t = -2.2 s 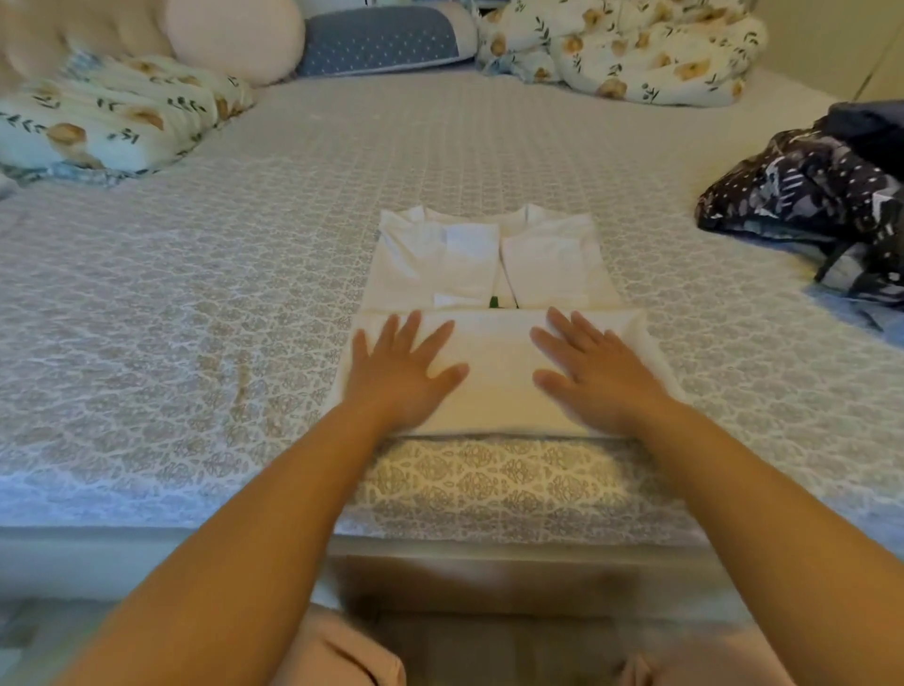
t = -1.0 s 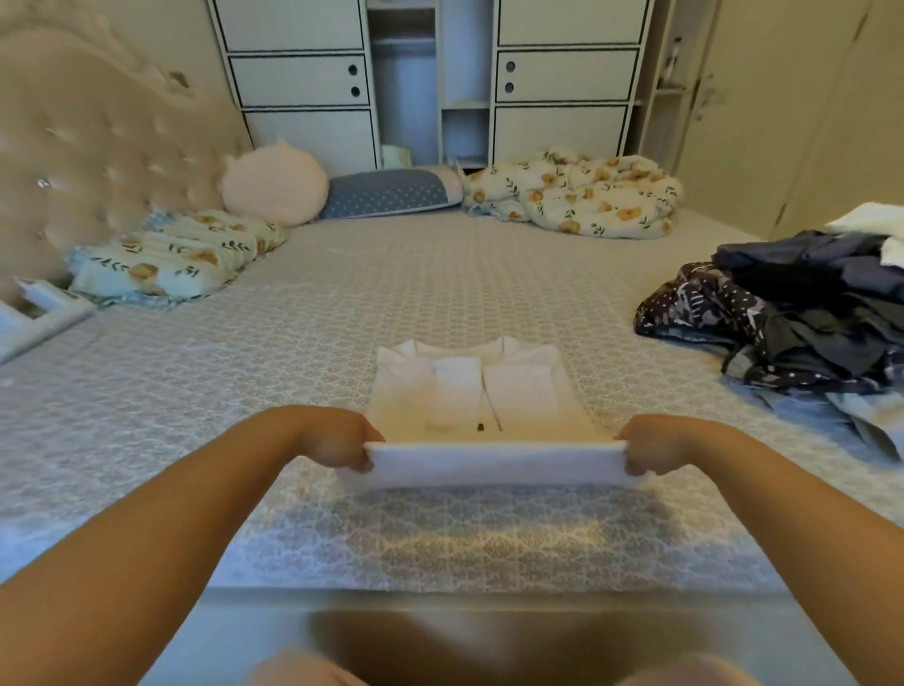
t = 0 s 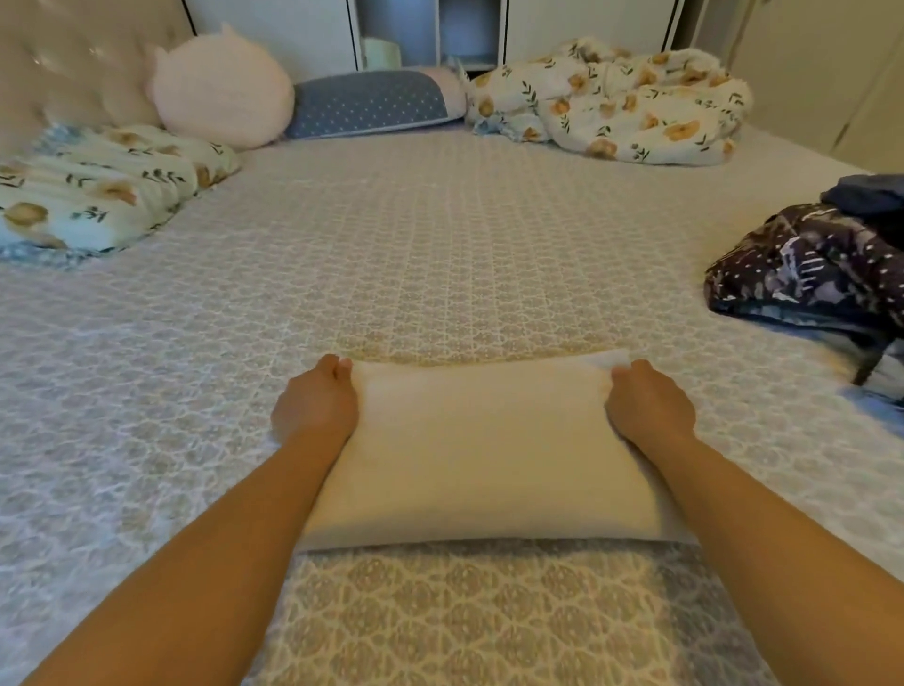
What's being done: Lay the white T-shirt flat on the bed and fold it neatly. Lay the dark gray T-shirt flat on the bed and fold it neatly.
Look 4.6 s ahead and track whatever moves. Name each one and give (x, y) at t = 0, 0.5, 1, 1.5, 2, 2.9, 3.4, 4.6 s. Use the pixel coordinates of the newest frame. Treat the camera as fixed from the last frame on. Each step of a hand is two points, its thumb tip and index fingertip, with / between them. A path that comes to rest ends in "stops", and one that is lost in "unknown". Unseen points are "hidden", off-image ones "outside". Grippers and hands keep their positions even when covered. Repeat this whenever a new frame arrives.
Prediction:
white T-shirt: (487, 450) (493, 446) (488, 448) (390, 440) (178, 344) (100, 313) (73, 310) hidden
left hand: (336, 357)/(332, 370) (436, 376)/(426, 339) (374, 443)/(342, 405) (254, 393)/(265, 358) (71, 345)/(90, 327) (118, 338)/(125, 298) (163, 326)/(178, 300) (731, 504)/(708, 419)
right hand: (626, 370)/(633, 378) (543, 368)/(553, 333) (602, 417)/(629, 390) (523, 433)/(523, 383) (298, 323)/(308, 295) (199, 301)/(202, 277) (192, 292)/(198, 264) (867, 519)/(850, 468)

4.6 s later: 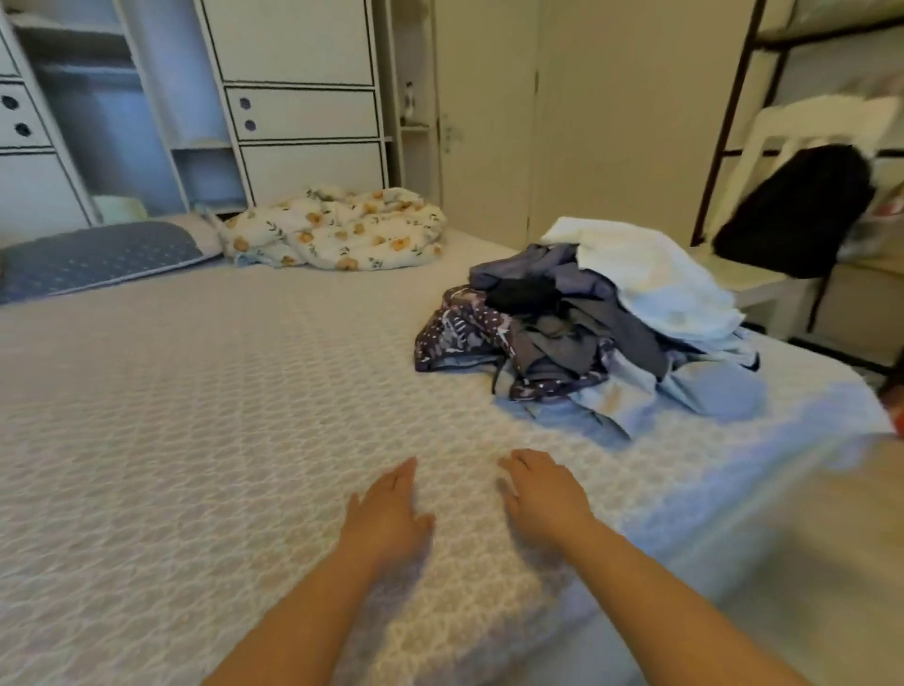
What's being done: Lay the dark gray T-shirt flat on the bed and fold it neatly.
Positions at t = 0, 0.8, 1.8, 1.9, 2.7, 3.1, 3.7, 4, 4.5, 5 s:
dark gray sleeveless T-shirt: (572, 339) (594, 333) (550, 342) (509, 350) (169, 493) (162, 563) (114, 539) (87, 547) (114, 548) (136, 588)
left hand: (427, 509)/(405, 453) (579, 351)/(568, 302) (487, 328)/(509, 344) (410, 330)/(429, 340) outside (155, 515)/(140, 428) outside outside outside (132, 384)/(165, 373)
right hand: (496, 481)/(491, 452) (607, 318)/(599, 313) (595, 363)/(589, 354) (554, 355)/(548, 363) (384, 411)/(382, 395) (172, 430)/(156, 449) (239, 382)/(223, 400) (244, 395)/(216, 415) (237, 333)/(249, 357) (114, 414)/(147, 408)

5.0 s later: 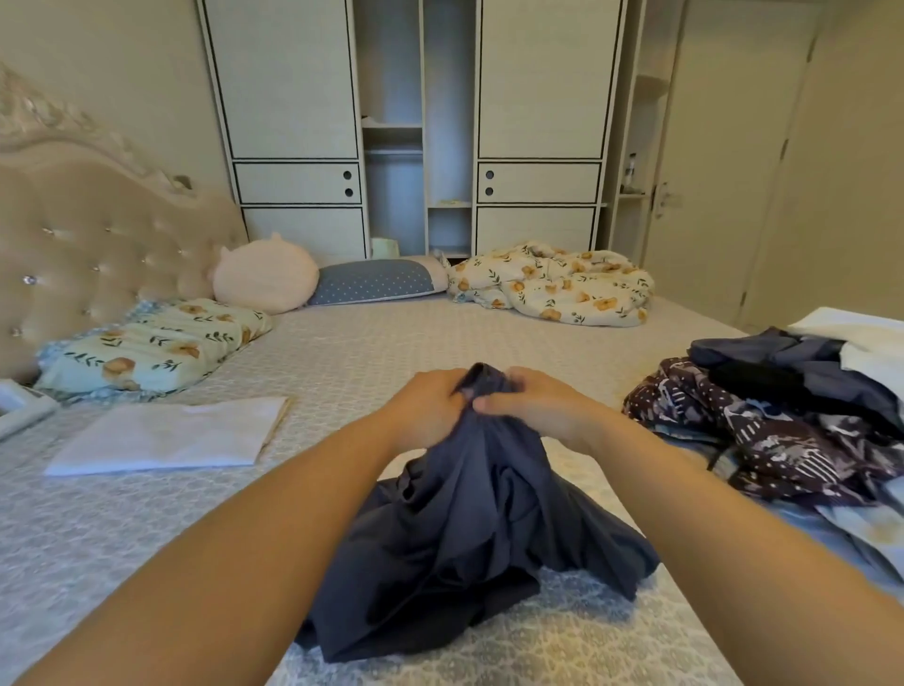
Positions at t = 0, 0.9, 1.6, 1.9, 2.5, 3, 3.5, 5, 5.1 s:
dark gray sleeveless T-shirt: (466, 523) (443, 560) (497, 592) (498, 595) (475, 558) (482, 559) (483, 563) (499, 531) (489, 522)
left hand: (474, 385)/(486, 382) (517, 537)/(515, 547) (502, 524)/(505, 500) (526, 536)/(530, 538) (383, 477)/(386, 451) (468, 546)/(467, 504) (466, 507)/(472, 489) (408, 430)/(383, 438) (384, 429)/(359, 455)
right hand: (470, 403)/(478, 404) (581, 410)/(585, 433) (647, 562)/(695, 547) (637, 578)/(649, 524) (632, 541)/(648, 523) (657, 545)/(657, 555) (669, 522)/(663, 540) (650, 428)/(658, 457) (639, 403)/(641, 428)

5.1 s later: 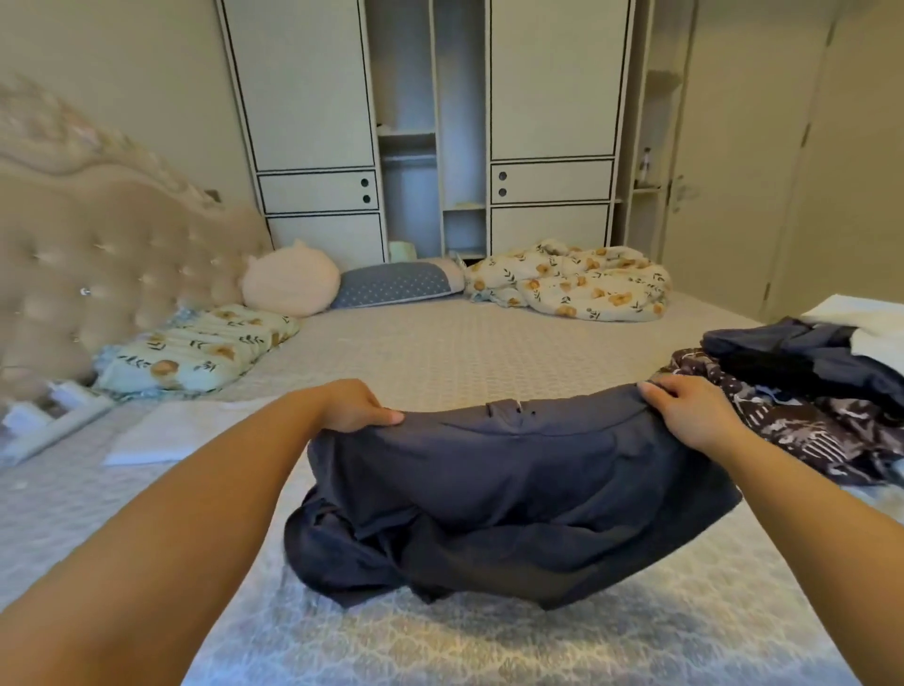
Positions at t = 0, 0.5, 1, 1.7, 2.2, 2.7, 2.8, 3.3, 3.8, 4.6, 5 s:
dark gray sleeveless T-shirt: (501, 495) (487, 359) (511, 193) (532, 128) (543, 194) (532, 210) (555, 233) (729, 293) (644, 325) (527, 253) (522, 257)
left hand: (405, 412)/(382, 437) (291, 169)/(306, 207) outside outside outside outside outside (719, 231)/(584, 359) (520, 310)/(516, 317) outside/(263, 16) (285, 10)/(288, 30)
right hand: (639, 385)/(642, 408) (655, 167)/(662, 198) outside outside outside outside outside outside outside outside outside

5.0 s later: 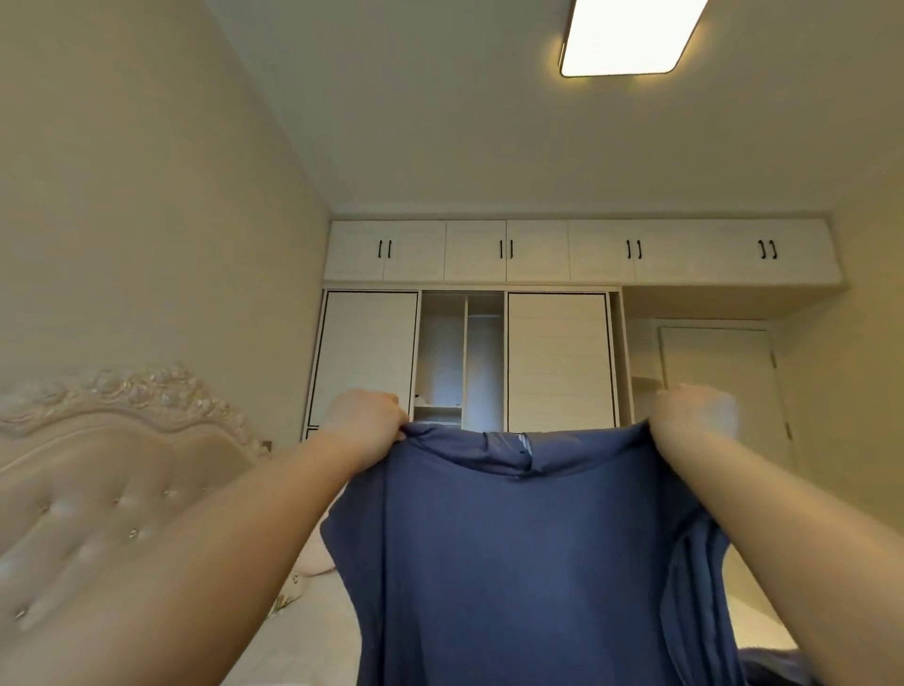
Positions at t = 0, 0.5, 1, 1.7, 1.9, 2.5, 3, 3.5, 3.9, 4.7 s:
dark gray sleeveless T-shirt: (530, 580) (535, 533) (487, 648) outside outside outside outside outside outside outside
left hand: (401, 423)/(398, 424) (390, 322)/(394, 315) (453, 570)/(418, 506) outside outside outside outside outside outside outside
right hand: (671, 420)/(667, 425) (651, 330)/(651, 331) (528, 541)/(567, 513) outside outside outside outside outside outside outside

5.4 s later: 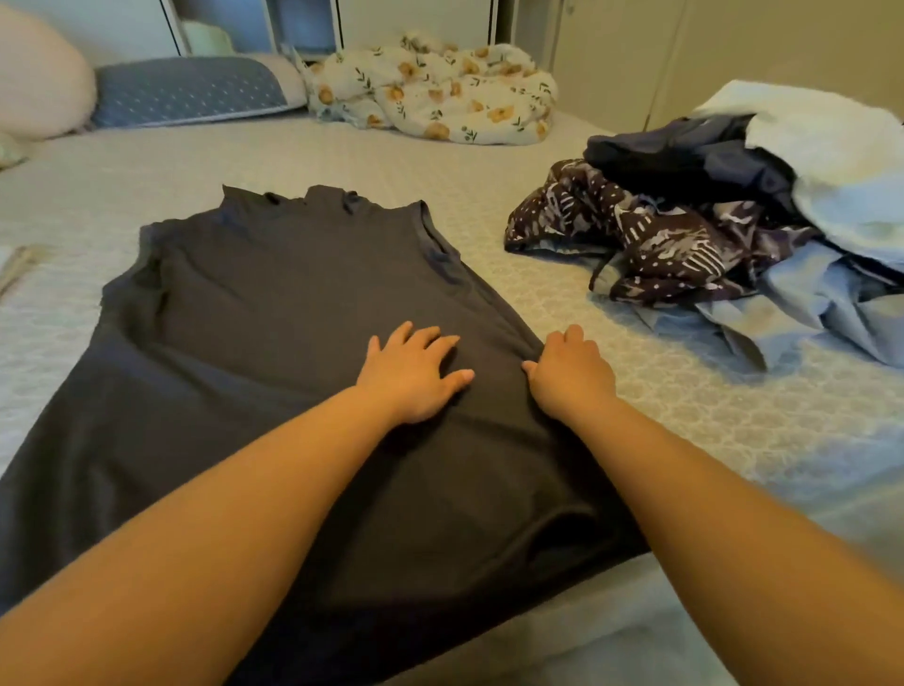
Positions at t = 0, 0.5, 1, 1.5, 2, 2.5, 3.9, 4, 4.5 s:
dark gray sleeveless T-shirt: (304, 382) (315, 324) (322, 304) (312, 300) (316, 292) (329, 335) (321, 411) (319, 413) (293, 444)
left hand: (473, 369)/(457, 334) (425, 281)/(418, 261) (430, 262)/(422, 238) (405, 241)/(397, 224) (405, 240)/(396, 224) (375, 343)/(365, 312) outside outside outside
right hand: (527, 357)/(554, 343) (442, 263)/(462, 258) (478, 231)/(480, 249) (408, 219)/(424, 229) (414, 215)/(416, 203) (417, 319)/(437, 295) (213, 589)/(251, 500) (167, 642)/(213, 527) (129, 644)/(123, 666)

